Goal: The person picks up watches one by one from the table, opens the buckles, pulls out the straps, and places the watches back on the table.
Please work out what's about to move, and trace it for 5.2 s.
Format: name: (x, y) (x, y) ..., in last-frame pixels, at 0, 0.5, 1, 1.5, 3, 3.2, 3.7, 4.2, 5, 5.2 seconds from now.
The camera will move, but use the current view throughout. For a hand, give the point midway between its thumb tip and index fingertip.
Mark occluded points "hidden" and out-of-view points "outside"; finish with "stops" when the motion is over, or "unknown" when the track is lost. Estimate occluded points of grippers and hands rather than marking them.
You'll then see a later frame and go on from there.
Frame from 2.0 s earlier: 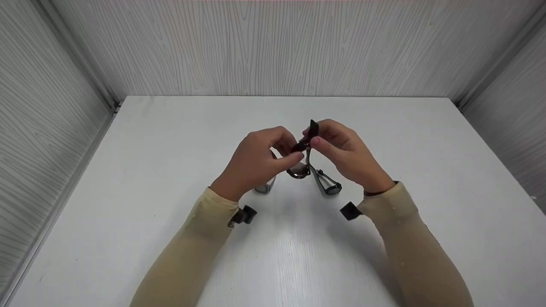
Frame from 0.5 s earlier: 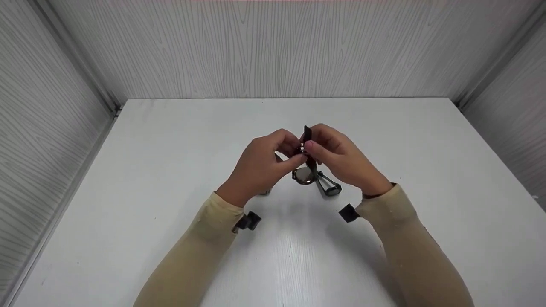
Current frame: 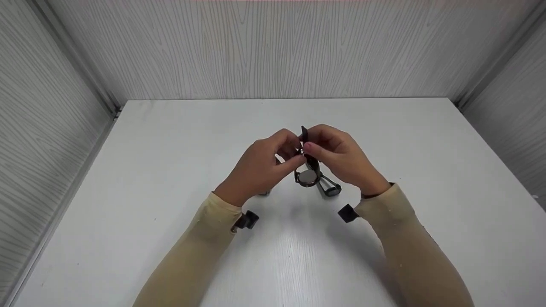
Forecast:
black round-faced wristwatch: (307, 168) (305, 167) (305, 172) (299, 174) (297, 174) (297, 175) (295, 173) (295, 173) (298, 179) (298, 181)
left hand: (299, 150) (299, 150) (298, 157) (297, 159) (297, 159) (297, 159) (295, 156) (296, 157) (301, 162) (302, 161)

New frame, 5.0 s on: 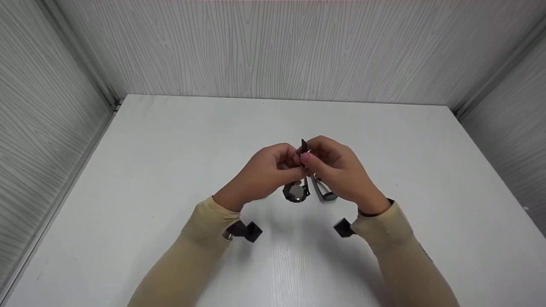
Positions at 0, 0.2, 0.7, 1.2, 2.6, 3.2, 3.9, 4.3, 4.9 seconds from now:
black round-faced wristwatch: (298, 183) (298, 185) (303, 194) (298, 191) (297, 187) (302, 181) (298, 175) (297, 178) (295, 173)
left hand: (302, 167) (302, 166) (306, 171) (303, 175) (302, 169) (301, 163) (302, 155) (303, 157) (299, 151)

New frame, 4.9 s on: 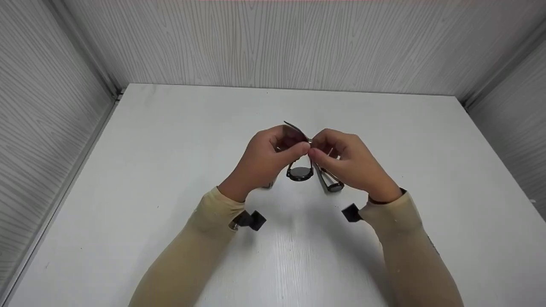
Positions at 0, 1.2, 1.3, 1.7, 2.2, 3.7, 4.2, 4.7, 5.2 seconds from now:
black round-faced wristwatch: (300, 164) (300, 163) (300, 163) (300, 160) (299, 158) (304, 160) (301, 156) (301, 160) (301, 179)
left hand: (305, 141) (305, 141) (304, 140) (305, 138) (302, 135) (304, 135) (295, 127) (292, 139) (288, 160)
right hand: (305, 150) (305, 151) (304, 151) (303, 147) (305, 149) (305, 148) (307, 145) (307, 148) (305, 165)

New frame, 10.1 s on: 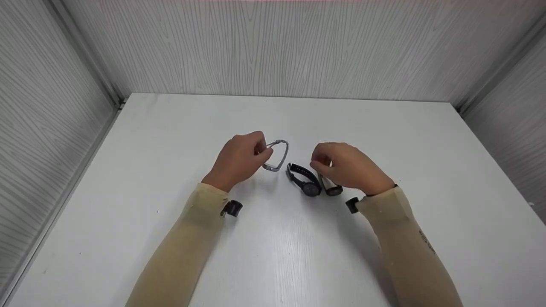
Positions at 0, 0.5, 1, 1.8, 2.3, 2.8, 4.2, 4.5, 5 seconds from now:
light blue-gray wristwatch: (276, 156) (292, 153) (301, 155) (298, 157) (297, 156) (298, 156) (301, 166) (300, 165) (290, 177)
left hand: (263, 149) (285, 140) (294, 141) (299, 147) (299, 148) (299, 151) (298, 158) (298, 157) (295, 159)
right hand: (309, 162) (303, 143) (303, 141) (301, 148) (299, 149) (301, 149) (305, 158) (303, 155) (300, 160)

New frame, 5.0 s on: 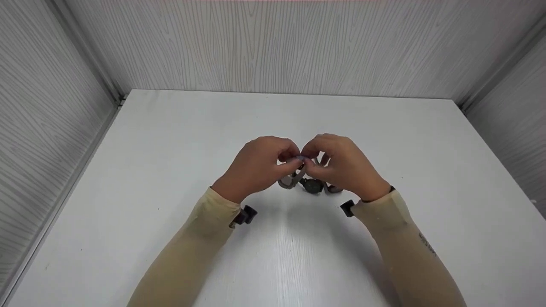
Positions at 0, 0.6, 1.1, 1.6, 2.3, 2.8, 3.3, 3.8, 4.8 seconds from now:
light blue-gray wristwatch: (293, 174) (291, 179) (295, 181) (301, 178) (293, 184) (302, 177) (303, 162) (300, 162) (297, 166)
left hand: (297, 156) (296, 163) (299, 164) (301, 156) (299, 165) (304, 156) (303, 146) (298, 149) (298, 151)
right hand: (302, 157) (302, 165) (307, 165) (310, 154) (307, 166) (311, 153) (308, 139) (303, 149) (300, 149)

